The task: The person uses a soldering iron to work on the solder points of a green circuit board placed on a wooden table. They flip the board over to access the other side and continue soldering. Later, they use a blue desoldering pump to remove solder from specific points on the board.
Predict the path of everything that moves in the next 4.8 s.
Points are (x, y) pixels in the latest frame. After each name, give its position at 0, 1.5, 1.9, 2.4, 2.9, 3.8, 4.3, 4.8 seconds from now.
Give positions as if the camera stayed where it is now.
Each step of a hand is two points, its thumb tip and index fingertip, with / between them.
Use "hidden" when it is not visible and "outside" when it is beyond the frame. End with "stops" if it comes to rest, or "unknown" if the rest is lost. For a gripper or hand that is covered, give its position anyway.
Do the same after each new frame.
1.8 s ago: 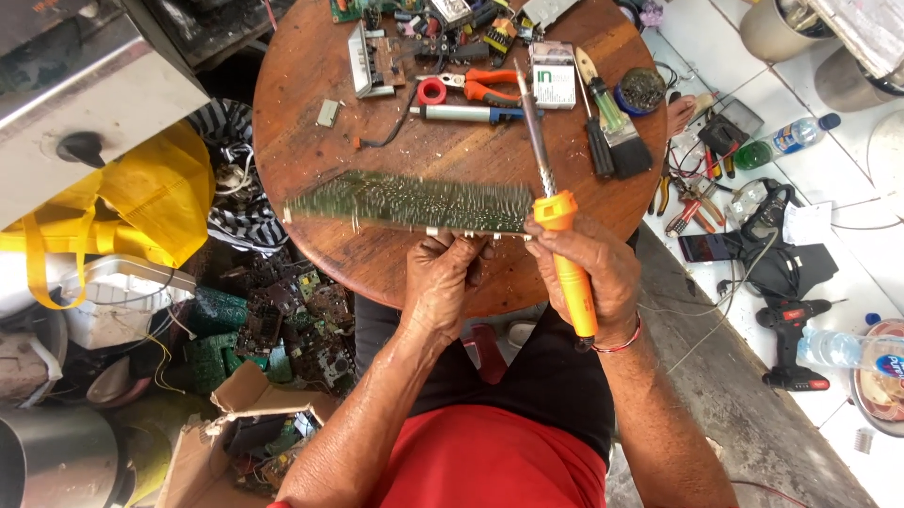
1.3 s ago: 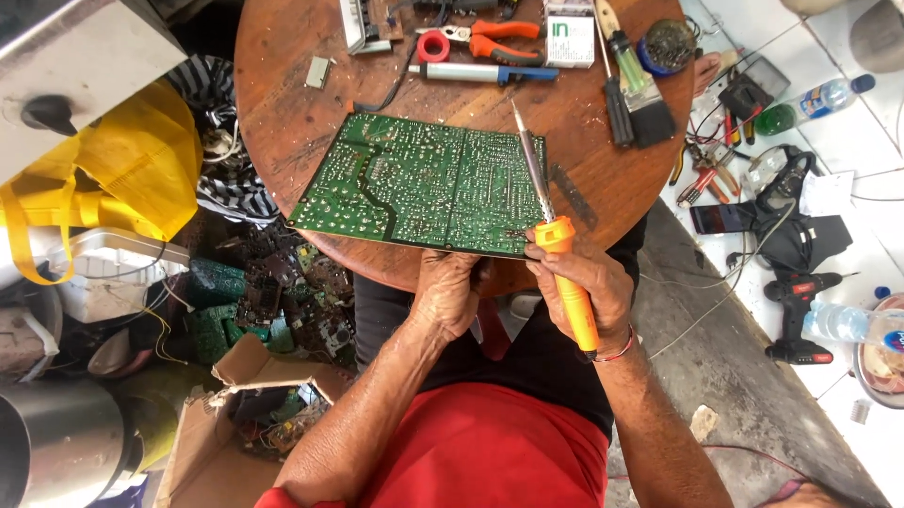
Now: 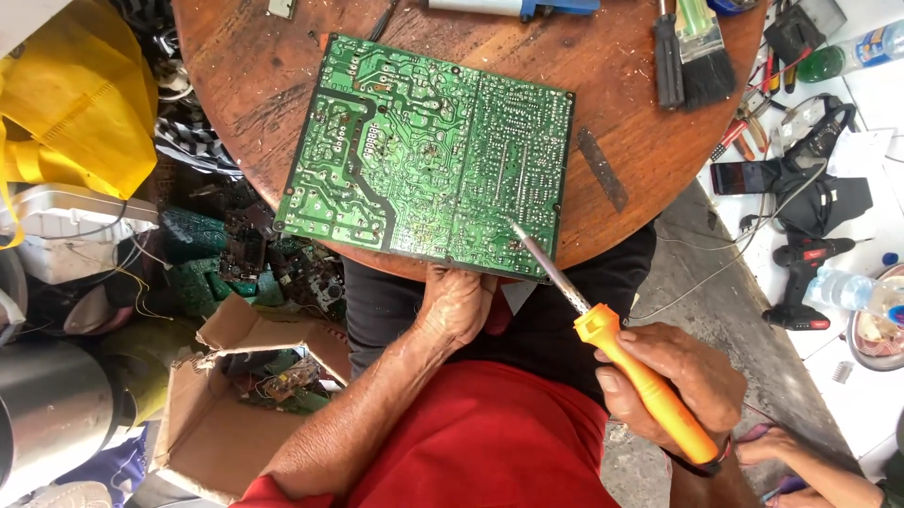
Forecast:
orange-handled soldering iron: (597, 326) (582, 324) (576, 321) (575, 319) (575, 322) (568, 323) (576, 332) (571, 330)
left hand: (454, 252)/(459, 234) (484, 253)/(470, 236) (482, 259)/(471, 235) (487, 260)/(479, 234) (485, 263)/(491, 235) (489, 263)/(479, 237) (489, 257)/(478, 237) (487, 263)/(496, 234)
right hand: (603, 367)/(624, 346) (592, 361)/(604, 339) (586, 357)/(599, 336) (589, 353)/(599, 332) (591, 355)/(601, 335) (578, 356)/(592, 336) (590, 360)/(599, 342) (586, 363)/(599, 341)

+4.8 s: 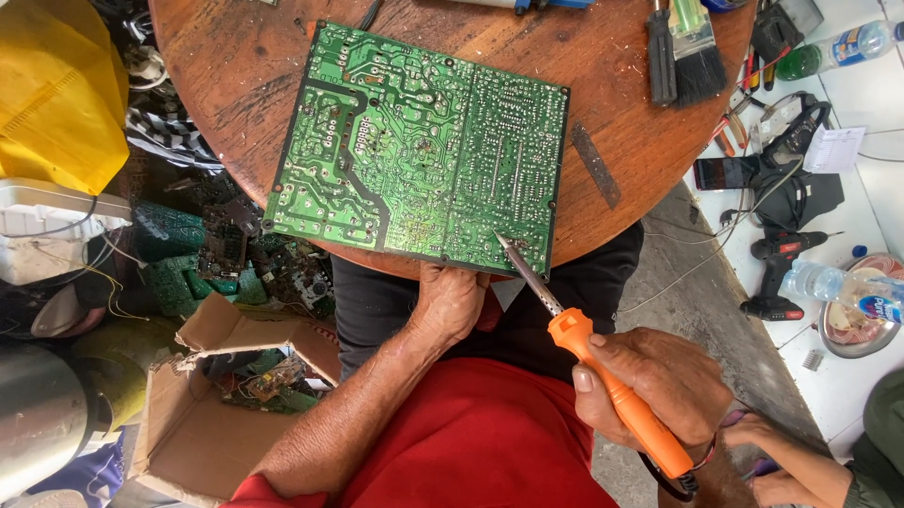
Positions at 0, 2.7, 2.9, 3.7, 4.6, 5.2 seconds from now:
orange-handled soldering iron: (571, 330) (589, 316) (590, 315) (591, 317) (593, 310) (580, 317)
left hand: (479, 259)/(488, 231) (487, 238)/(478, 218) (489, 235)/(486, 233) (489, 241)/(485, 228) (460, 261)/(447, 239) (486, 238)/(484, 223)
right hand: (585, 363)/(599, 341) (608, 350)/(619, 328) (607, 347)/(620, 324) (610, 351)/(623, 324) (602, 350)/(611, 332) (595, 350)/(607, 328)

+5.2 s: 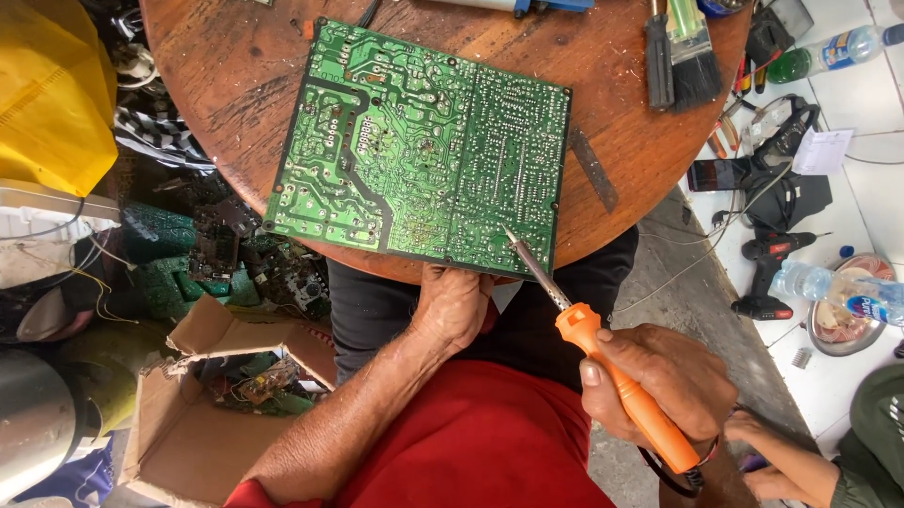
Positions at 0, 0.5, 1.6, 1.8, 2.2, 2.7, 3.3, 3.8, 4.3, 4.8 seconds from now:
orange-handled soldering iron: (579, 325) (579, 321) (579, 323) (572, 323) (600, 320) (546, 249) (550, 256) (555, 248) (564, 240) (576, 261)
left hand: (484, 244)/(481, 229) (483, 258)/(478, 247) (476, 251)/(468, 237) (478, 243)/(474, 229) (475, 254)/(468, 250) (472, 263)/(482, 275) (480, 253)/(487, 246) (485, 248)/(494, 238) (505, 275)/(493, 262) (501, 247)/(498, 271)
right hand: (595, 358)/(606, 336) (601, 350)/(610, 330) (590, 355)/(597, 333) (577, 361)/(579, 337) (594, 359)/(613, 335) (521, 287)/(536, 268) (525, 292)/(541, 275) (526, 285)/(548, 267) (536, 278)/(558, 259) (548, 313)/(569, 285)

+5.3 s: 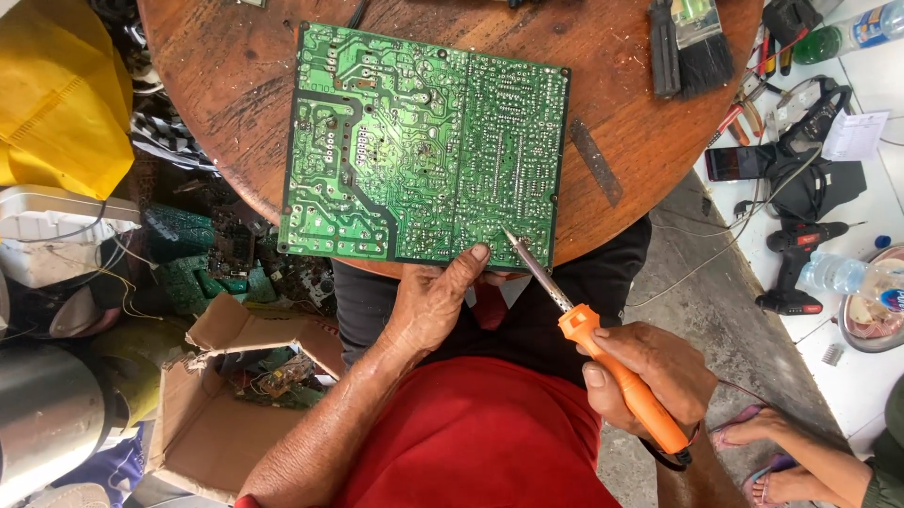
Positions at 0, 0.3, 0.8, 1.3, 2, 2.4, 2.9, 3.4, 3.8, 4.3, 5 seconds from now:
green circuit board: (425, 150) (425, 147) (425, 146) (427, 153) (426, 154) (425, 155) (402, 168) (378, 98) (394, 64) (401, 54) (396, 46)
orange-handled soldering iron: (579, 325) (577, 324) (579, 322) (581, 322) (578, 325) (595, 271) (581, 230) (618, 138) (641, 94) (634, 78) (632, 76)
left hand: (483, 248)/(500, 277) (484, 248)/(501, 274) (482, 248)/(501, 272) (484, 245)/(503, 280) (484, 245)/(497, 287) (513, 237)/(508, 276) (479, 279)/(489, 260) (506, 176)/(509, 168) (514, 144)/(523, 141) (520, 138)/(522, 132) (526, 139)/(526, 134)
right hand: (594, 364)/(599, 335) (591, 364)/(597, 334) (594, 363)/(600, 333) (598, 364)/(603, 335) (593, 364)/(600, 341) (558, 320)/(582, 302) (544, 284)/(578, 258) (571, 210)/(627, 166) (595, 164)/(662, 115) (591, 143)/(656, 94) (585, 142)/(654, 99)

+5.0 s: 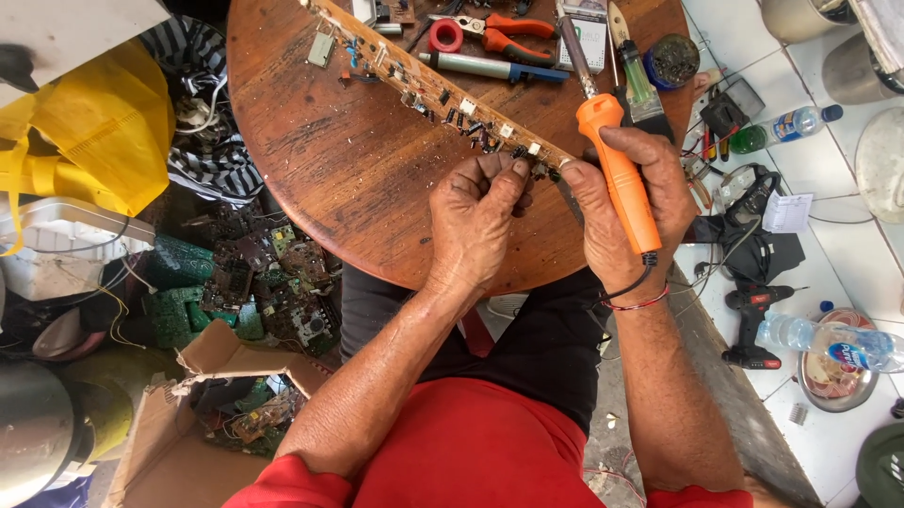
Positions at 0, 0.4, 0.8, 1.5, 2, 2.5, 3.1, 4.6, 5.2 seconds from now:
green circuit board: (438, 90) (428, 91) (414, 101) (423, 172) (424, 172) (422, 169) (429, 167) (427, 157) (433, 157)
orange-handled soldering iron: (599, 114) (591, 122) (580, 134) (534, 242) (526, 243) (523, 241) (532, 240) (536, 300) (565, 294)
left hand: (525, 164)/(523, 164) (525, 169)/(519, 166) (504, 168)/(504, 167) (471, 243)/(477, 230) (480, 253)/(483, 242) (487, 259)/(485, 247) (491, 265)/(485, 252) (465, 244)/(419, 283) (464, 242)/(425, 277)
right hand: (569, 158)/(614, 130) (559, 168)/(601, 139) (553, 185)/(589, 155) (516, 279)/(534, 258) (510, 282)/(526, 259) (508, 283)/(521, 258) (517, 281)/(531, 258) (544, 335)/(547, 313) (592, 319)/(581, 297)

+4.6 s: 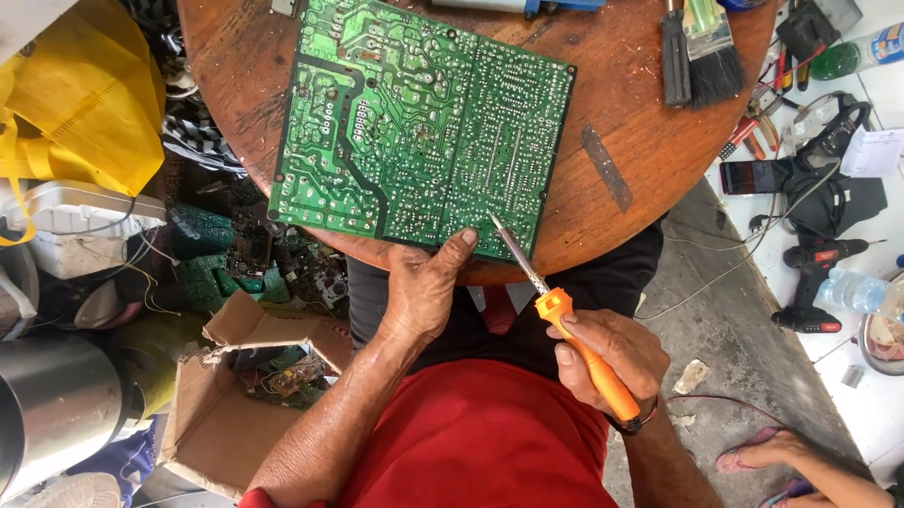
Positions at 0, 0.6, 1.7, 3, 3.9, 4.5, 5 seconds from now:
green circuit board: (422, 130) (429, 131) (419, 127) (416, 127) (414, 150) (417, 152) (422, 146)
orange-handled soldering iron: (554, 305) (591, 289) (566, 305) (546, 310) (556, 236) (552, 236) (562, 246)
left hand: (473, 232)/(420, 280) (470, 231)/(426, 274) (466, 230)/(420, 280) (464, 221)/(459, 264) (439, 272)/(440, 220) (478, 234)/(478, 230) (470, 228)/(474, 230)
right hand: (562, 347)/(567, 322) (622, 322)/(610, 292) (585, 340)/(582, 320) (545, 348)/(547, 327) (527, 276)/(552, 263) (527, 278)/(549, 262) (537, 293)/(560, 271)

